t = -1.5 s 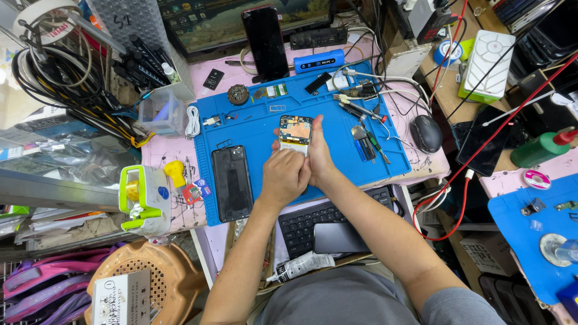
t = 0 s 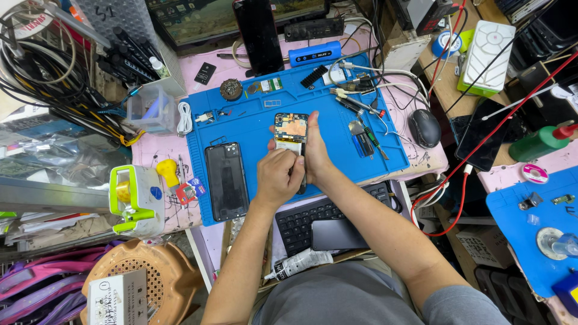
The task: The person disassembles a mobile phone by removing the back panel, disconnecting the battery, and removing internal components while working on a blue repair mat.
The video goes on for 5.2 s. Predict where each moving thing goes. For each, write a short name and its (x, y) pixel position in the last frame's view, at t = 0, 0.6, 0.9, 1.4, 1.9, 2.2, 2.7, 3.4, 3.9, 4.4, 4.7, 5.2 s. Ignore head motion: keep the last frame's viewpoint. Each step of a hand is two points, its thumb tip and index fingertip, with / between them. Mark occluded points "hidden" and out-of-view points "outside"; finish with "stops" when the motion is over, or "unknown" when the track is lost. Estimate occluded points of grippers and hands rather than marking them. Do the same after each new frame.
white phone battery with yellow edge: (288, 147) (264, 149) (261, 150) (263, 150) (303, 164) (197, 153) (195, 165) (193, 171) stops
left hand: (302, 158)/(292, 170) (248, 140)/(247, 152) (270, 152)/(256, 140) (270, 152)/(261, 140) (296, 175)/(290, 158) (191, 165)/(187, 145) (200, 179)/(199, 164) (275, 143)/(266, 149) (267, 149)/(262, 155) (270, 156)/(268, 158) (275, 157)/(273, 161) (280, 155)/(261, 156)
right hand: (319, 112)/(273, 129) (324, 113)/(279, 122) (320, 113)/(276, 123) (322, 114)/(279, 120) (324, 112)/(278, 124) (325, 113)/(276, 124) (323, 113)/(273, 124) (315, 113)/(278, 123) (282, 147)/(282, 133) (282, 147)/(283, 135) (283, 146)/(284, 132) (286, 140)/(287, 124)

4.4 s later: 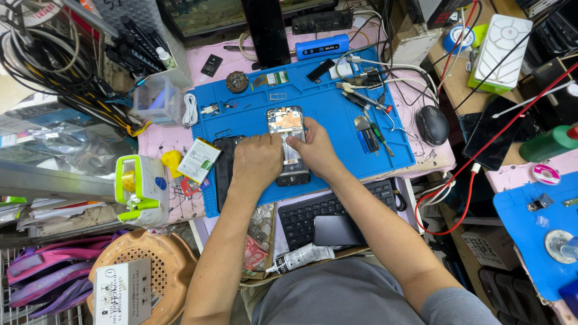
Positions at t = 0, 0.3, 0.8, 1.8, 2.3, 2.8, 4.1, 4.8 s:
opened phone chassis: (289, 146) (290, 146) (290, 139) (289, 131) (290, 129) (287, 124) (292, 123) (295, 121)
phone motherboard with copper shield: (285, 119) (286, 119) (291, 112) (289, 104) (290, 102) (288, 97) (291, 97) (296, 93)
left hand: (275, 147)/(272, 150) (280, 149)/(277, 152) (284, 147)/(265, 147) (280, 146)/(275, 150) (287, 143)/(279, 151) (299, 143)/(292, 147) (299, 137)/(288, 130) (311, 167)/(307, 145)
right hand: (287, 138)/(288, 126) (288, 138)/(289, 123) (291, 132)/(292, 115) (287, 140)/(296, 110) (288, 138)/(297, 109) (294, 139)/(298, 102) (305, 118)/(304, 97) (300, 117)/(305, 95)

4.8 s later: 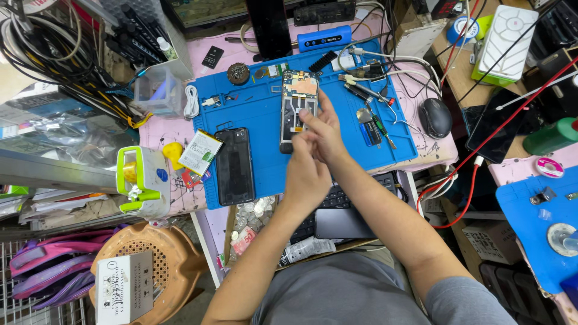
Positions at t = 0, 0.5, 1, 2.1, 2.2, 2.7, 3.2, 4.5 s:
opened phone chassis: (299, 112) (295, 117) (289, 121) (291, 123) stops
phone motherboard with copper shield: (301, 84) (294, 90) (285, 94) (288, 95) stops
left hand: (315, 158)/(311, 136) (276, 140)/(271, 129) (281, 115)/(275, 107) (284, 114)/(281, 107) (285, 113)/(282, 106) (288, 113)/(286, 110) stops
right hand: (305, 108)/(309, 86) (304, 119)/(304, 89) (304, 115)/(299, 93) stops

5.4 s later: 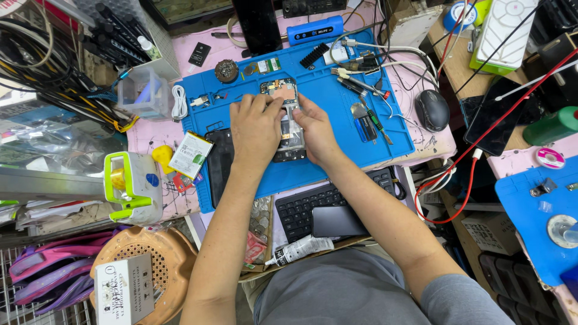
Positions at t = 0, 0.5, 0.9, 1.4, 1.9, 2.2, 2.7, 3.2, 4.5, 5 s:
phone motherboard with copper shield: (280, 91) (283, 90) (282, 91) (283, 89) (277, 94) (273, 99) stops
left hand: (283, 113)/(281, 100) (286, 115)/(283, 108) (280, 113)/(284, 106) (279, 154)/(280, 151) (267, 124)/(243, 96) (271, 130)/(248, 96) (274, 130)/(251, 96) (276, 130)/(258, 94) stops
right hand: (294, 111)/(289, 91) (294, 109)/(290, 90) (295, 110)/(291, 91) (296, 109)/(296, 88) (297, 111)/(289, 93) (294, 116)/(297, 108) (292, 123)/(306, 124) (292, 114)/(292, 80) (288, 113)/(280, 85) (289, 112)/(280, 85)

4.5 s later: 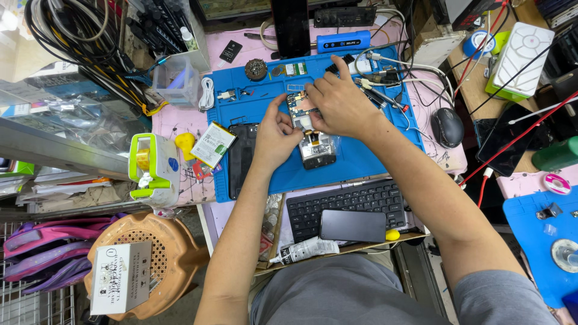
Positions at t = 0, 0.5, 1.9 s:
left hand: (300, 131)/(286, 95) (300, 131)/(285, 93) (301, 114)/(296, 110)
right hand: (314, 114)/(310, 87) (316, 113)/(311, 87) (331, 111)/(329, 86)

